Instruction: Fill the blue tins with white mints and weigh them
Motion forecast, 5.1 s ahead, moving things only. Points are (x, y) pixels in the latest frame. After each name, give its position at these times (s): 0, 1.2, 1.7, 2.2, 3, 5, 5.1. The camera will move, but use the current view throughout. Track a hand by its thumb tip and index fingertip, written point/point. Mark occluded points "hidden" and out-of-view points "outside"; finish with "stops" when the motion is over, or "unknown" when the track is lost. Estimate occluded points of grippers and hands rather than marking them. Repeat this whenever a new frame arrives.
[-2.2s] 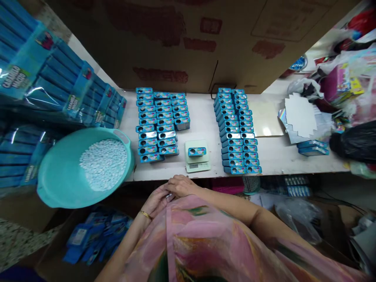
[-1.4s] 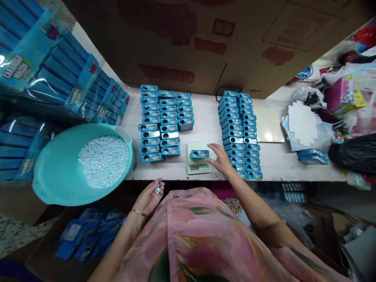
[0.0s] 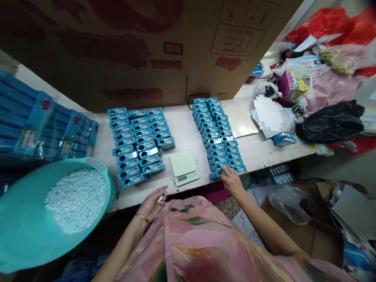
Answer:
blue mint tin: (217, 174) (186, 164) (179, 168) (168, 172) (183, 161) (194, 162) (191, 164)
handful of white mints: (162, 197) (152, 203) (162, 191) (159, 191) (155, 191) hidden hidden
left hand: (165, 192)/(167, 187) (150, 198)/(153, 193) (157, 185)/(164, 182) unknown
right hand: (221, 177)/(218, 177) (196, 169)/(195, 158) (187, 170)/(182, 162) (171, 187)/(160, 188) (187, 165)/(188, 158) (196, 166)/(196, 160) (197, 167)/(195, 159)

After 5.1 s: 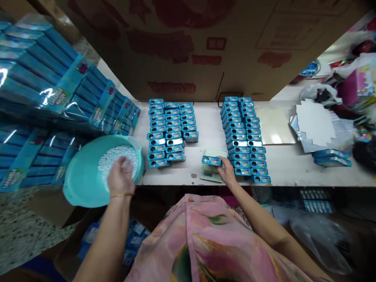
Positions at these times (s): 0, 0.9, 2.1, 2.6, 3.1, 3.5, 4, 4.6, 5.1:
blue mint tin: (211, 161) (208, 167) (220, 162) stops
handful of white mints: hidden hidden (186, 175) (177, 183) (181, 184) (192, 182) (197, 180) (190, 175) (190, 182)
right hand: (217, 165)/(216, 157) (209, 178)/(200, 175) (221, 169)/(227, 158) unknown

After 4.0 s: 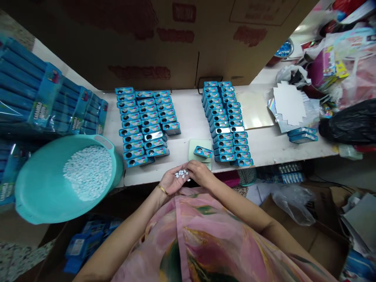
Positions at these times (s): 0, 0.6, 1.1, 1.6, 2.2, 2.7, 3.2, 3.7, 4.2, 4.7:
blue mint tin: (203, 152) (203, 152) (203, 152) (203, 152) (198, 152) (172, 133) stops
blue mint tin: (227, 157) (227, 157) (227, 157) (227, 157) (227, 157) (223, 158) (220, 159) (199, 151) stops
handful of white mints: (182, 173) (174, 170) (175, 176) (170, 184) (162, 182) (158, 181) (165, 176) stops
left hand: (183, 167)/(187, 164) (176, 163)/(181, 159) (176, 170)/(182, 165) (173, 177)/(179, 173) (163, 176)/(169, 170) (159, 176)/(164, 168) (167, 171)/(173, 165) (166, 175)/(171, 168) stops
right hand: (188, 171)/(184, 171) (206, 157)/(205, 156) (184, 176)/(182, 174) (177, 184)/(175, 183) (202, 155)/(199, 147) (205, 148)/(202, 144) (223, 162)/(219, 160) (204, 155)/(200, 149) (209, 155)/(203, 149) (207, 153)/(202, 144)

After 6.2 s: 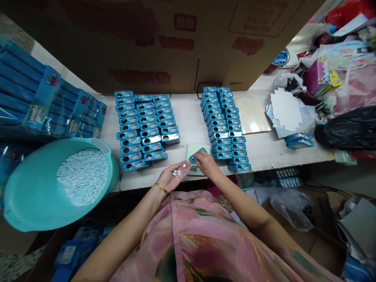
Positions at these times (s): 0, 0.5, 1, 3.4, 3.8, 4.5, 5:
handful of white mints: (177, 172) (175, 181) (172, 190) hidden hidden (64, 192) (151, 174)
left hand: (181, 165)/(186, 161) (172, 172)/(181, 170) (174, 178)/(181, 176) unknown
right hand: (196, 159)/(192, 158) (172, 188)/(169, 184) (173, 189)/(171, 186) (201, 164)/(196, 161) (207, 176)/(202, 173) (204, 185)/(199, 183) (173, 180)/(168, 176)

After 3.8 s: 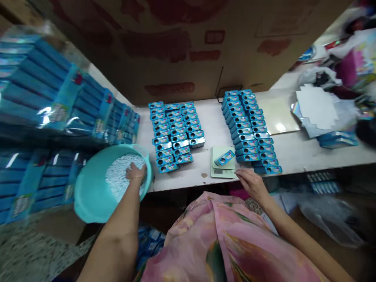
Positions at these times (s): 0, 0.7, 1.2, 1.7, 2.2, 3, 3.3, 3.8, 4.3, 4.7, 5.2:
blue mint tin: (224, 158) (224, 158) (224, 158) (224, 158) (224, 158) (224, 158) (224, 160) (199, 147) stops
blue mint tin: (251, 157) (251, 157) (251, 157) (251, 157) (251, 157) (251, 157) (251, 157) (251, 157) (245, 159) (227, 159) (229, 157)
handful of white mints: hidden (117, 189) (186, 175) (201, 185) (199, 188) (193, 188) (188, 191) (185, 191) (191, 186) stops
left hand: (146, 165)/(134, 164) (112, 184)/(116, 186) (183, 168)/(187, 164) (202, 177)/(205, 175) (200, 181)/(204, 176) (193, 182)/(198, 175) (188, 185)/(192, 178) (184, 185)/(188, 178) (192, 180)/(195, 173) stops
right hand: (240, 177)/(234, 174) (236, 185)/(231, 184) (210, 180)/(205, 176) (207, 184)/(204, 181) (231, 164)/(226, 161) (236, 162)/(231, 149) (229, 160)/(223, 152) (218, 152)/(212, 148) (248, 162)/(245, 161) (229, 161)/(226, 158) (247, 160)/(243, 156)

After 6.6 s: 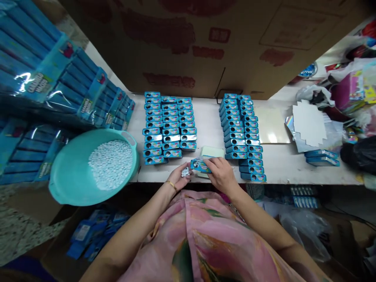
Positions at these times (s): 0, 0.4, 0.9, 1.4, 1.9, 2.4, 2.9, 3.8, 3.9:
blue mint tin: (201, 166) (202, 167) (212, 162) (169, 162) (172, 160) stops
blue mint tin: (238, 155) (238, 155) (238, 155) (238, 155) (235, 156) (213, 159) stops
handful of white mints: (186, 172) (189, 172) (178, 177) (162, 186) (171, 173) (183, 177) (181, 186) stops
left hand: (188, 164)/(190, 165) (190, 162)/(192, 164) (181, 168)/(183, 169) (164, 178)/(166, 177) (174, 168)/(175, 166) (184, 172)/(187, 171) (184, 177)/(188, 175) stops
right hand: (209, 171)/(203, 161) (209, 173)/(203, 164) (216, 166)/(214, 159) (179, 168)/(174, 159) (238, 161)/(235, 157) (214, 164)/(210, 162) (185, 189)/(183, 182) (216, 161)/(213, 156) (220, 160)/(216, 157)

